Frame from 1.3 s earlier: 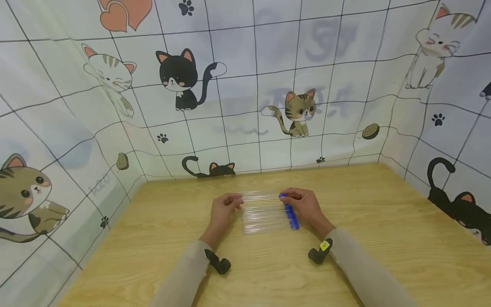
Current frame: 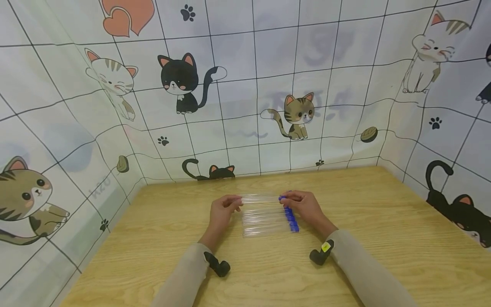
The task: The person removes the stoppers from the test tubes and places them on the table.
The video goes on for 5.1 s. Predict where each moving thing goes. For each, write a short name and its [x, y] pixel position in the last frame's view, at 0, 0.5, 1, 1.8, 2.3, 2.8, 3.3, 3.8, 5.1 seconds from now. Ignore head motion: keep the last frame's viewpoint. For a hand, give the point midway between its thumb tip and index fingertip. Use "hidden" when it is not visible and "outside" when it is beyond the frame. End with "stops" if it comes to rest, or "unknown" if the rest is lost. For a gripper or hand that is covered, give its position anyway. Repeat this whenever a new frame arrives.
blue stopper: [282, 198] [283, 199] [283, 197] [298, 195] [298, 199] [298, 200] hidden hidden hidden
left hand: [243, 199] [244, 201] [244, 200] [239, 202] [239, 202] [241, 206] [243, 205] [245, 208] [247, 212]
right hand: [284, 199] [286, 199] [286, 196] [300, 195] [302, 200] [303, 198] [294, 204] stops

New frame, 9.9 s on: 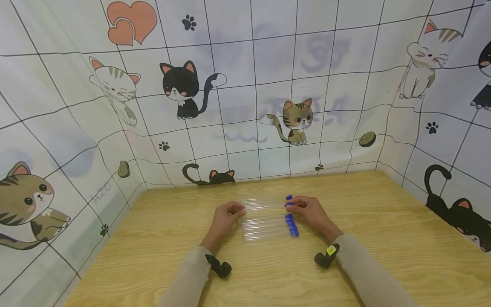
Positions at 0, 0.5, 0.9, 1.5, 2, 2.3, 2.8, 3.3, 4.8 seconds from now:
blue stopper: [288, 205] [289, 205] [289, 206] [289, 206] [289, 204] [293, 200] [300, 199] [303, 200] [301, 204]
right hand: [290, 206] [291, 207] [291, 207] [292, 206] [292, 205] [295, 201] [302, 199] [305, 201] [303, 206]

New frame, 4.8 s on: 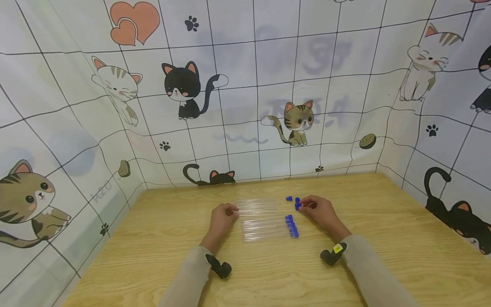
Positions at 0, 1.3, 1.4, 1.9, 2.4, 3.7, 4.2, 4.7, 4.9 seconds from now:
left hand: [241, 213] [248, 216] [248, 217] [250, 220] [250, 220] [250, 216] stops
right hand: [304, 207] [296, 210] [295, 211] stops

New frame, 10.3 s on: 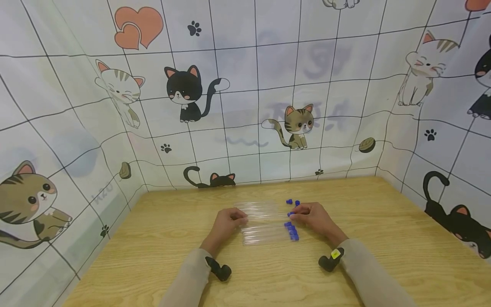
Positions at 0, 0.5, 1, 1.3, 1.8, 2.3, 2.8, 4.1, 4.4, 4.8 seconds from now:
clear test tube: [267, 217] [267, 217] [266, 216] [265, 215] [263, 213] [258, 213] [257, 214] stops
blue stopper: [291, 214] [290, 214] [290, 213] [289, 211] [293, 209] [299, 206] [303, 205] [298, 206] [297, 205] hidden
left hand: [250, 219] [250, 219] [249, 219] [248, 218] [246, 216] [241, 213] [240, 216] [241, 218] [241, 214] [246, 218]
right hand: [294, 216] [294, 216] [293, 216] [292, 213] [295, 211] [300, 206] [305, 207] [303, 210] [299, 207] [294, 214]

